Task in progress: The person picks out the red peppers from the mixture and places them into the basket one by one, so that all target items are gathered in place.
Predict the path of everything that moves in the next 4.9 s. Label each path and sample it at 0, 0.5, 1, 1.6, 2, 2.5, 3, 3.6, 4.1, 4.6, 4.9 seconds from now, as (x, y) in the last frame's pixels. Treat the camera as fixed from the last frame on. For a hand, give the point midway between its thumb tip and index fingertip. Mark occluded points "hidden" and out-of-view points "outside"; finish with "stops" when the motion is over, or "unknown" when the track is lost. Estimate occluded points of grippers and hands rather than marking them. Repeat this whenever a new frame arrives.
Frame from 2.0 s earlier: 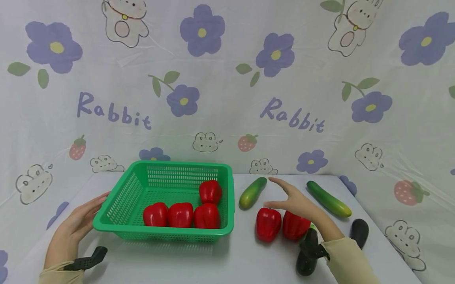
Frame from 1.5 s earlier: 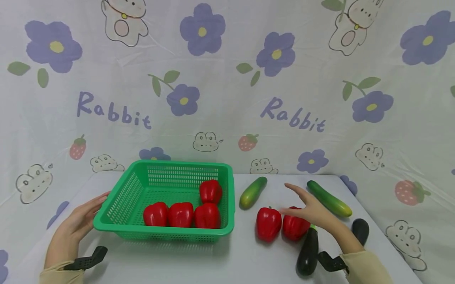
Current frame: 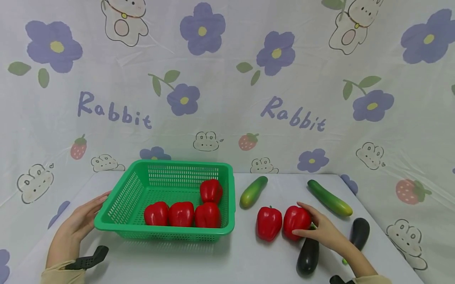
red bell pepper: (297, 223) (297, 222) (297, 222) (297, 221) (296, 217) (297, 207) (294, 200) (281, 192) (269, 185) (256, 179) (250, 175)
right hand: (293, 209) (294, 209) (294, 209) (293, 208) (294, 204) (296, 196) (293, 190) unknown

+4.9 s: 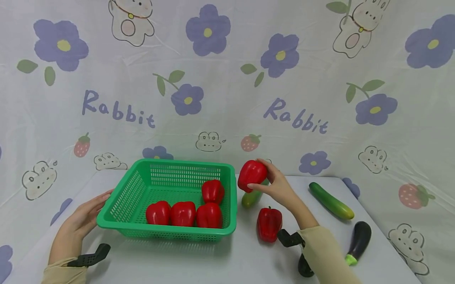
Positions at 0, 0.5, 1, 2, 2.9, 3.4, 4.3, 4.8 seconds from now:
red bell pepper: (252, 176) (241, 169) (229, 165) (209, 164) (200, 171) (192, 178) (188, 188) (188, 190)
right hand: (255, 169) (245, 163) (234, 159) (216, 158) (206, 163) (199, 170) (193, 180) (193, 182)

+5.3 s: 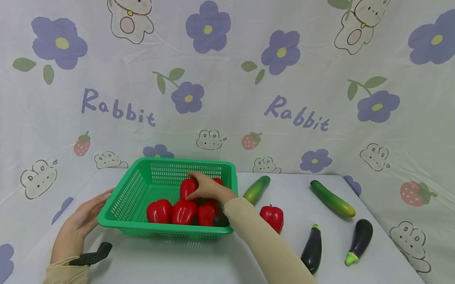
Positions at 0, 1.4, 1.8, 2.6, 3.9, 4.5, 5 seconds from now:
right hand: (195, 181) (201, 167) (214, 167) (246, 182) (268, 206) (269, 209) (270, 211)

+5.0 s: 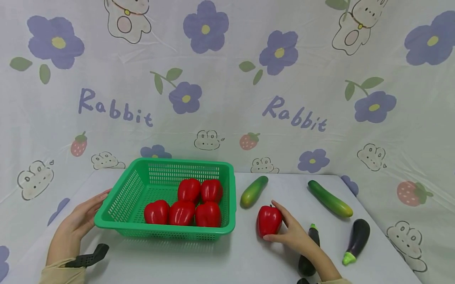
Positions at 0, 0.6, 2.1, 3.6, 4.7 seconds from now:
red bell pepper: (269, 222) (268, 220) (254, 186) (229, 164) (208, 160)
right hand: (268, 211) (268, 209) (257, 179) (234, 158) (212, 154)

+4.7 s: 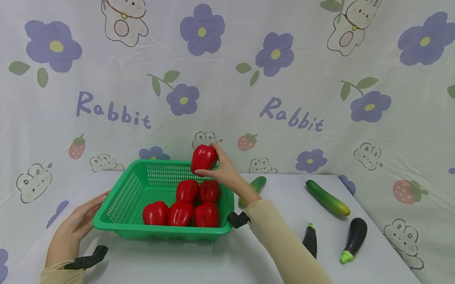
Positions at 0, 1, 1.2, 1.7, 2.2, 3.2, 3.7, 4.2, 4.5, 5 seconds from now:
red bell pepper: (204, 160) (188, 168) (185, 168) (174, 170) (171, 174) (166, 185) (165, 190) stops
right hand: (210, 155) (195, 164) (193, 164) (183, 165) (180, 169) (176, 179) (175, 180) (175, 182) (174, 174) (179, 161)

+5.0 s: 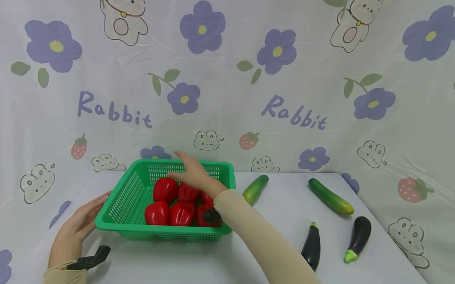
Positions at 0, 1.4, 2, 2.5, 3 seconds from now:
left hand: (124, 191) (124, 184) (120, 162) (125, 161) (125, 161)
right hand: (181, 161) (265, 163) (283, 165) stops

